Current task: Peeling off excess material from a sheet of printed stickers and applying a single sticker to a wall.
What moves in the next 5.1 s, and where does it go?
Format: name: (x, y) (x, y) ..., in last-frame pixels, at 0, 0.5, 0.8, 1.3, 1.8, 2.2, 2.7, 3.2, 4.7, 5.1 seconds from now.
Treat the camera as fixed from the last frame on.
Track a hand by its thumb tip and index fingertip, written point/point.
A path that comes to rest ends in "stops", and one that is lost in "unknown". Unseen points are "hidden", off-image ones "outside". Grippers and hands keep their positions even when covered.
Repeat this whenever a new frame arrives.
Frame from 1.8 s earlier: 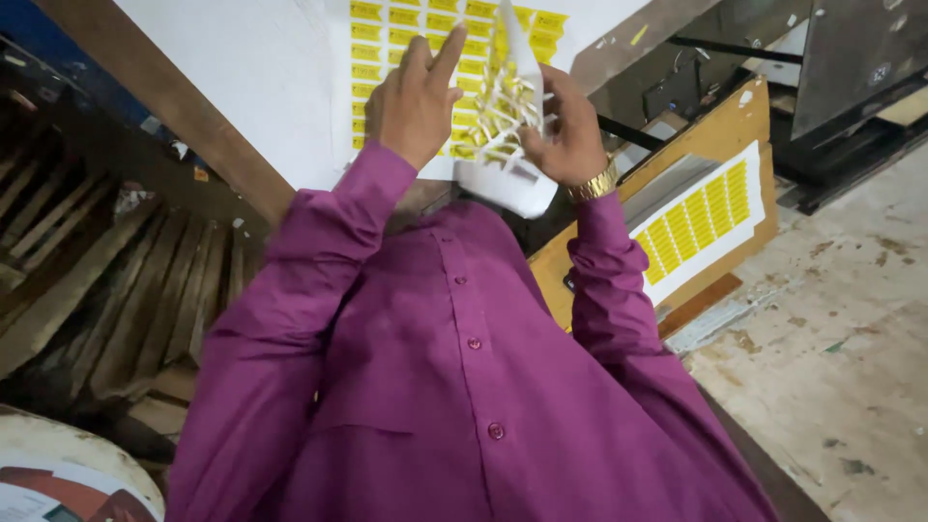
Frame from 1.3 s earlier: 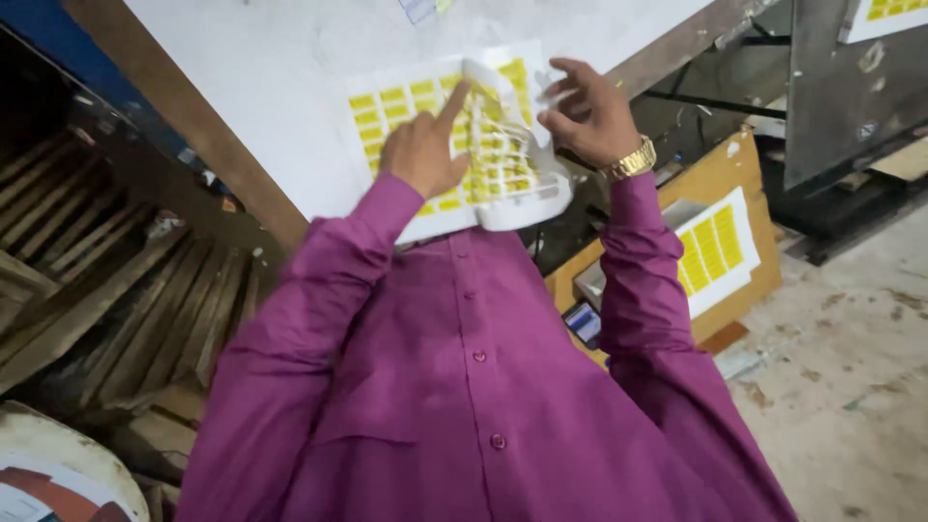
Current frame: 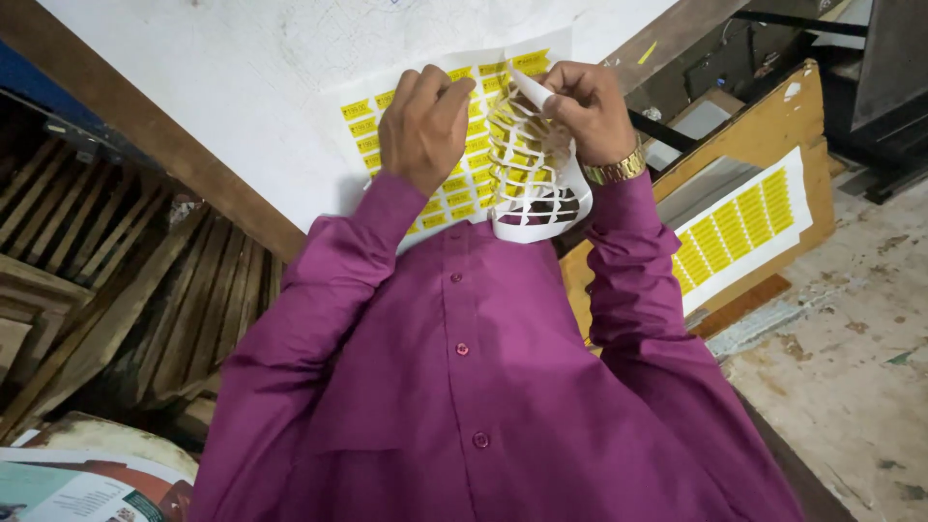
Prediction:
sheet of yellow price stickers: (452, 142) (454, 144) (451, 140) (452, 136) (458, 122) (457, 117) (455, 116) (456, 115) (455, 110) (448, 97)
white lattice of excess sticker paper: (534, 162) (539, 160) (539, 155) (532, 149) (553, 142) (555, 139) (547, 137) (554, 139) (540, 142) (532, 138)
left hand: (465, 102)/(470, 83) (488, 122)/(466, 82) (492, 121)/(463, 79) (488, 105)/(454, 68) (490, 126)/(467, 57) (491, 133)/(466, 55) (494, 137)/(463, 53) (491, 141)/(469, 55) (491, 137)/(477, 96) (496, 134)/(490, 132)
right hand: (551, 104)/(546, 106) (568, 99)/(553, 104) (540, 100)/(530, 77) (527, 161)/(541, 113) (555, 138)/(546, 126) (562, 124)/(552, 114) (558, 116)/(545, 118) (575, 114)/(559, 108) (553, 138)/(543, 147) (543, 137)/(540, 140)

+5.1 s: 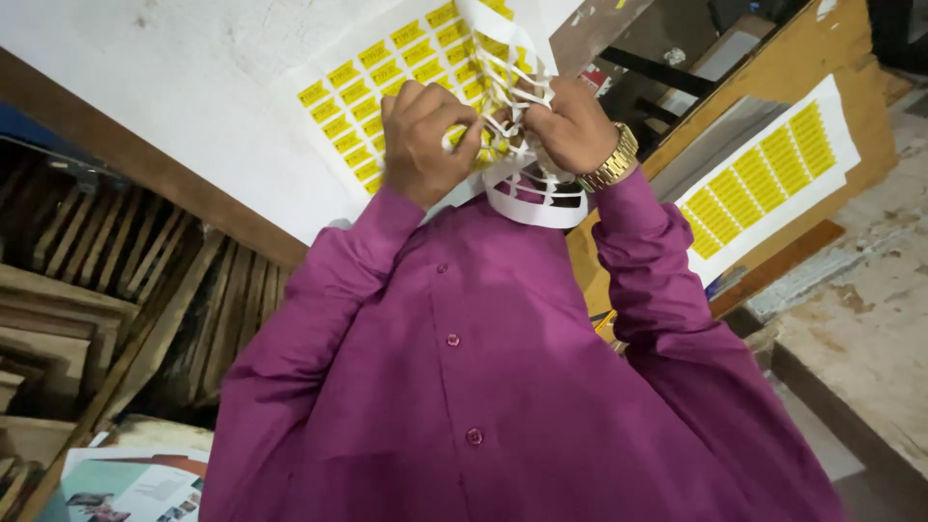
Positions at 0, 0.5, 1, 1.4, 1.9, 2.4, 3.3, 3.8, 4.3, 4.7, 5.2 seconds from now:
sheet of yellow price stickers: (423, 94) (440, 104) (431, 97) (436, 93) (424, 120) (411, 140) (411, 143) (405, 142) (400, 137) stops
white lattice of excess sticker paper: (522, 119) (543, 120) (545, 96) (544, 61) (542, 85) (490, 114) (495, 122) (501, 113) (516, 108) (517, 105) (527, 99)
left hand: (480, 124)/(471, 124) (472, 140)/(469, 108) (487, 151)/(464, 102) (485, 154)/(461, 94) (441, 97)/(427, 42) (435, 71)/(401, 5) (424, 58)/(424, 42) (422, 59)/(419, 39) (424, 58)/(436, 47) (432, 67)/(443, 67) (431, 78)/(446, 77)
right hand: (532, 117)/(531, 120) (569, 96)/(546, 100) (559, 54)/(555, 38) (560, 37)/outside (539, 85)/outside (511, 103)/(474, 60) (503, 104)/(478, 76) (508, 87)/(504, 65) (523, 86)/(508, 57) (520, 84)/(512, 54) (544, 69)/(526, 44)

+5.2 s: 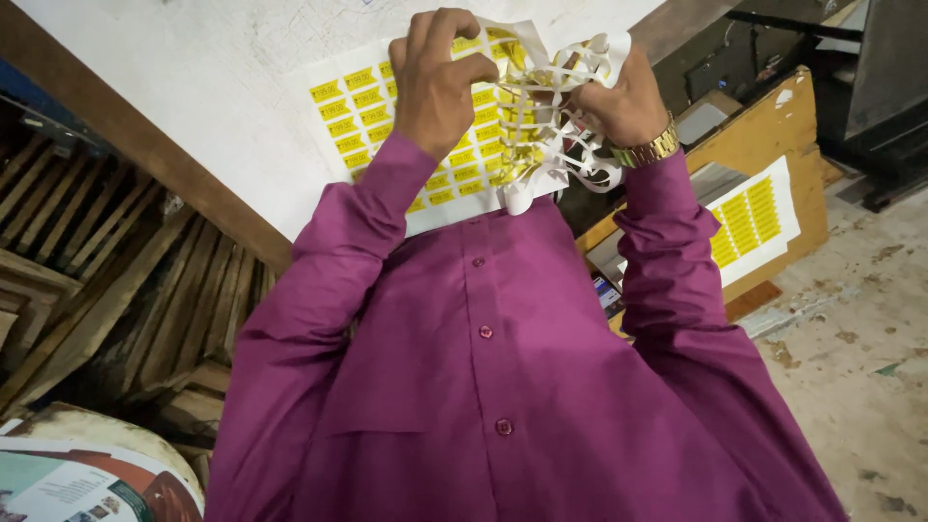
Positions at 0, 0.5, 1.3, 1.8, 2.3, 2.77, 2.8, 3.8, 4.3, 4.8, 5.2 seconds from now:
sheet of yellow price stickers: (432, 123) (434, 118) (436, 120) (436, 116) (434, 116) (430, 97) (429, 98) (433, 98) (432, 97) (432, 98) (437, 88)
white lattice of excess sticker paper: (558, 116) (544, 116) (553, 126) (556, 127) (567, 125) (566, 116) (566, 117) (577, 107) (565, 118) (569, 110) (575, 95)
left hand: (475, 79)/(490, 80) (477, 93)/(492, 73) (484, 102)/(495, 76) (485, 108)/(507, 102) (491, 125)/(496, 104) (496, 97)/(485, 67) (497, 97)/(484, 65) (505, 117)/(486, 63) (505, 116)/(484, 61) (503, 126)/(488, 58) (510, 128)/(496, 51)
right hand: (578, 91)/(565, 65) (557, 106)/(546, 82) (572, 115)/(564, 89) (569, 112)/(561, 92) (603, 101)/(596, 69) (587, 89)/(591, 34) (583, 92)/(591, 30) (595, 123)/(587, 66) (558, 146)/(561, 83) (571, 157)/(568, 107) (572, 133)/(574, 81)

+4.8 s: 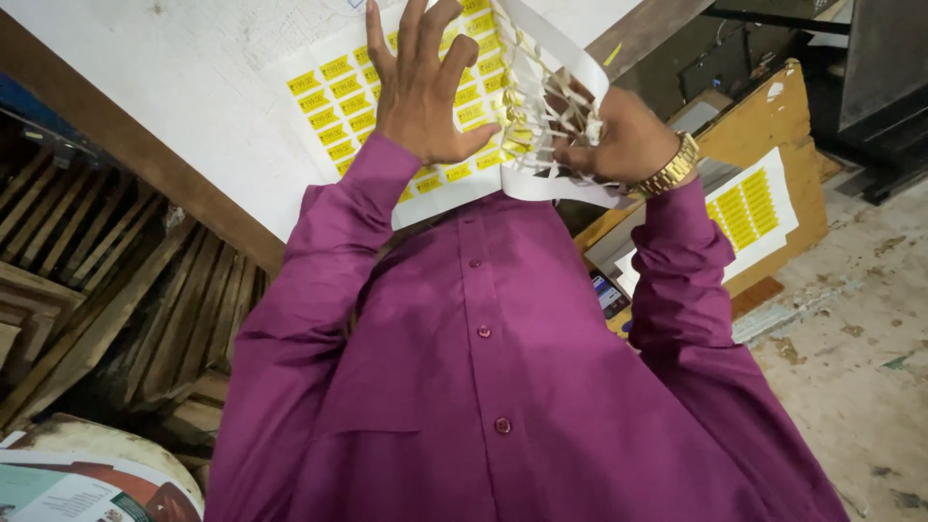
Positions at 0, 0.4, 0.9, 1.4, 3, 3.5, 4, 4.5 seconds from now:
sheet of yellow price stickers: (415, 101) (417, 92) (411, 82) (406, 87) (420, 112) (426, 120) (425, 119) (425, 107)
white lattice of excess sticker paper: (554, 109) (559, 94) (564, 81) (513, 96) hidden hidden (524, 104) (537, 93)
left hand: (489, 127)/(469, 59) (495, 129)/(476, 52) (503, 156)/(499, 108) (501, 139)/(486, 105) (460, 71)/(453, 28) (451, 52)/(448, 19) (446, 49)/(452, 11) (436, 45)/(452, 10)
right hand: (558, 155)/(552, 105) (558, 131)/(557, 79) (550, 112)/(567, 47) (520, 170)/(527, 54) unknown

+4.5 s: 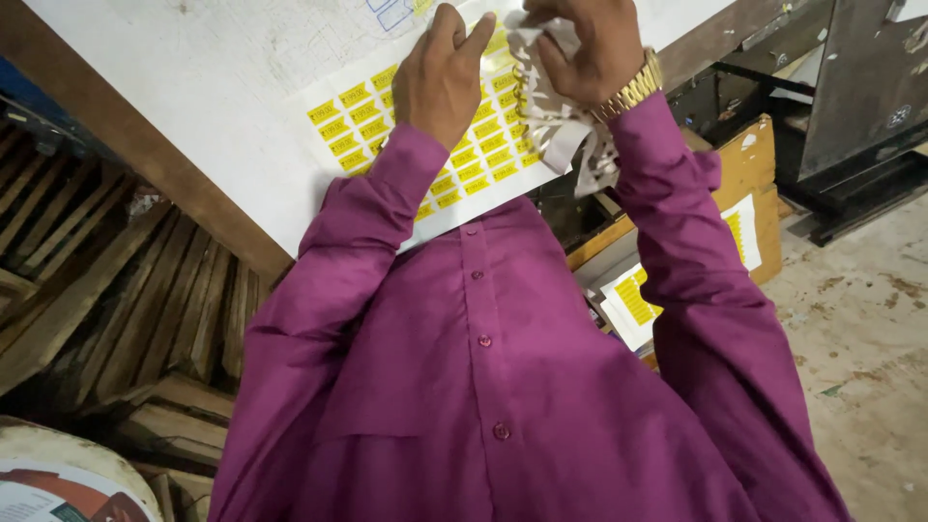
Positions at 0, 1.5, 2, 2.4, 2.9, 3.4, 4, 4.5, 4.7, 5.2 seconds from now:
sheet of yellow price stickers: (432, 119) (409, 96) (425, 5) stops
white lattice of excess sticker paper: (563, 109) (664, 214) (704, 314) (587, 293) (389, 322) (183, 358) hidden hidden hidden hidden
left hand: (469, 53)/(489, 21) (519, 86)/(518, 22) (661, 330)/(700, 250) (554, 255)/(560, 240) (384, 309)/(411, 284) (161, 374)/(149, 320) (62, 383)/(86, 385) outside outside outside/(14, 185)
right hand: (548, 42)/(540, 18) (743, 259)/(761, 218) (796, 370)/(787, 317) (670, 374)/(696, 301) (341, 374)/(380, 354) (168, 320)/(172, 278) (69, 259)/(32, 226) outside outside (57, 286)/(34, 271)

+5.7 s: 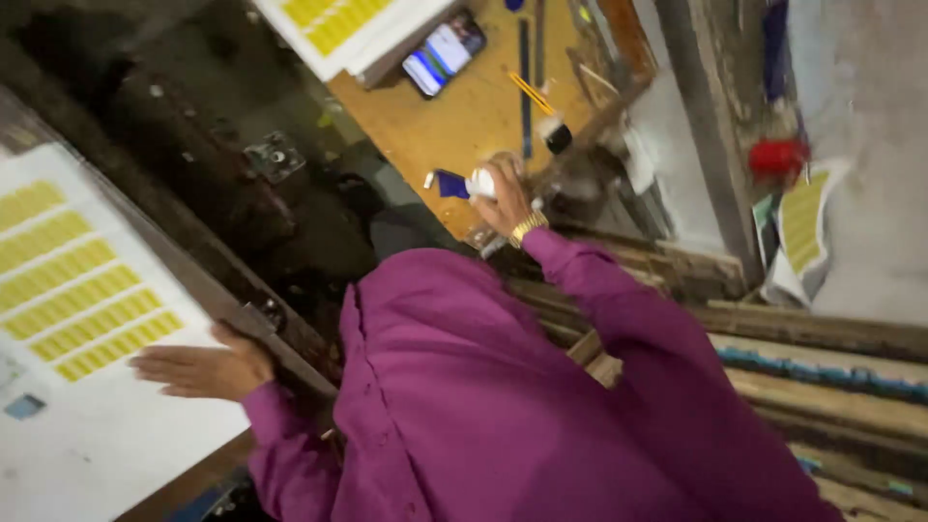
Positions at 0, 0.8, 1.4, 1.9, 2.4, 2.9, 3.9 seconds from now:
roll of clear tape: (486, 184) (476, 185) outside outside outside (60, 388) (85, 212)
left hand: (214, 316)/(145, 348) (250, 248)/(223, 225) outside outside unknown
right hand: (478, 203)/(482, 173) (497, 198)/(490, 184) outside outside unknown

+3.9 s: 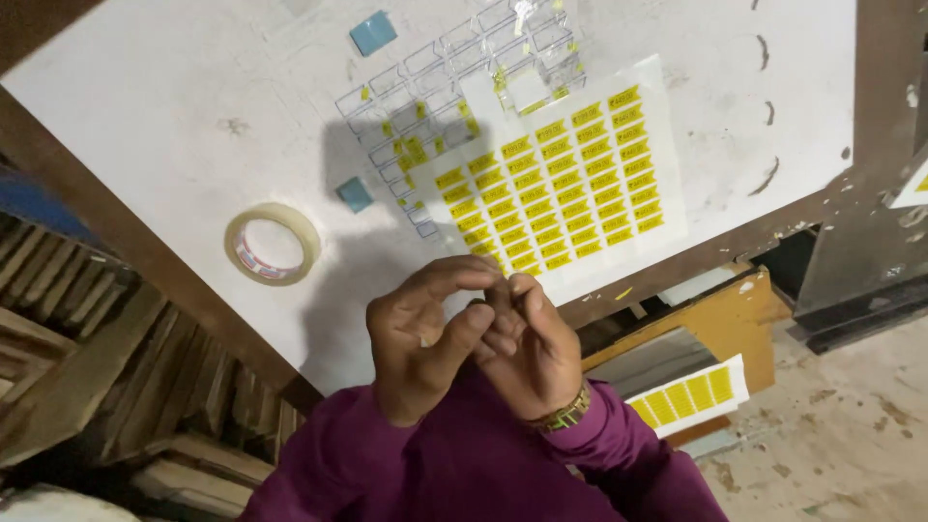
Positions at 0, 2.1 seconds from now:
right hand: (544, 295)/(515, 289) (579, 309)/(671, 272)

